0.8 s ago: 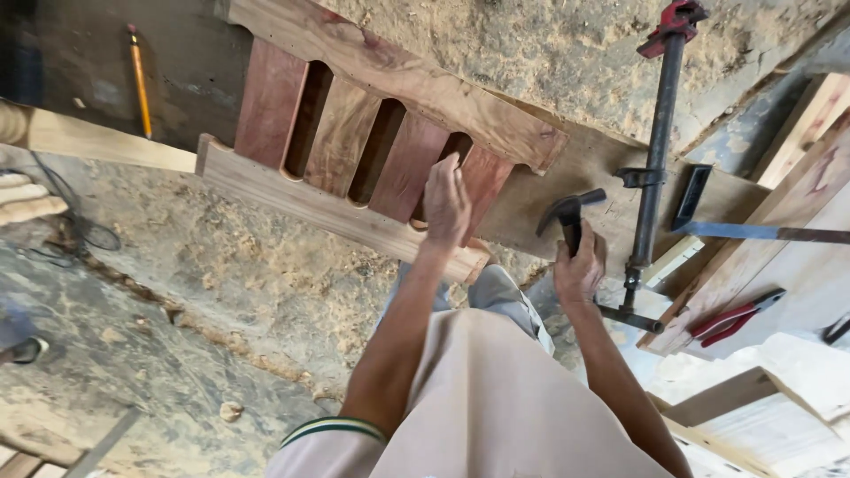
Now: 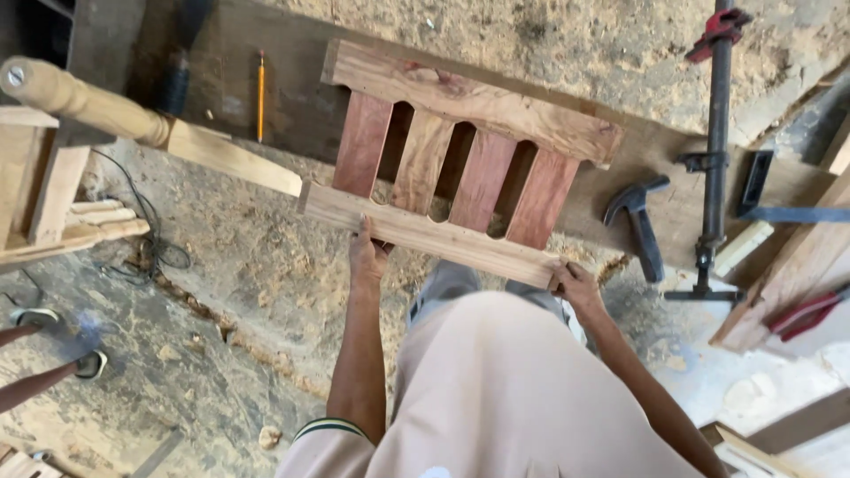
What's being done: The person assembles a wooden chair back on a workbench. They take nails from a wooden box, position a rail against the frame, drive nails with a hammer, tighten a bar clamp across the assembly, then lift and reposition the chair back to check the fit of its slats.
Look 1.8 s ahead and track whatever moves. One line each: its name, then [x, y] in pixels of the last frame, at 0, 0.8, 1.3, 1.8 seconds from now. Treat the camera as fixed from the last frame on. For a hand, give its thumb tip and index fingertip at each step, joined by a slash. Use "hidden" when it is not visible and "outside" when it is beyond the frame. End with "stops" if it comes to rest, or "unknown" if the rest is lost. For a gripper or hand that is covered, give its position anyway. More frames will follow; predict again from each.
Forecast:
slatted wooden chair back: [454, 162] [421, 95] [438, 65] [439, 70]
left hand: [362, 214]/[368, 211] [329, 85]/[353, 108] [353, 336]/[357, 345] [335, 272]/[346, 269]
right hand: [557, 261]/[552, 268] [496, 124]/[521, 79] [489, 64]/[558, 22] [495, 50]/[554, 29]

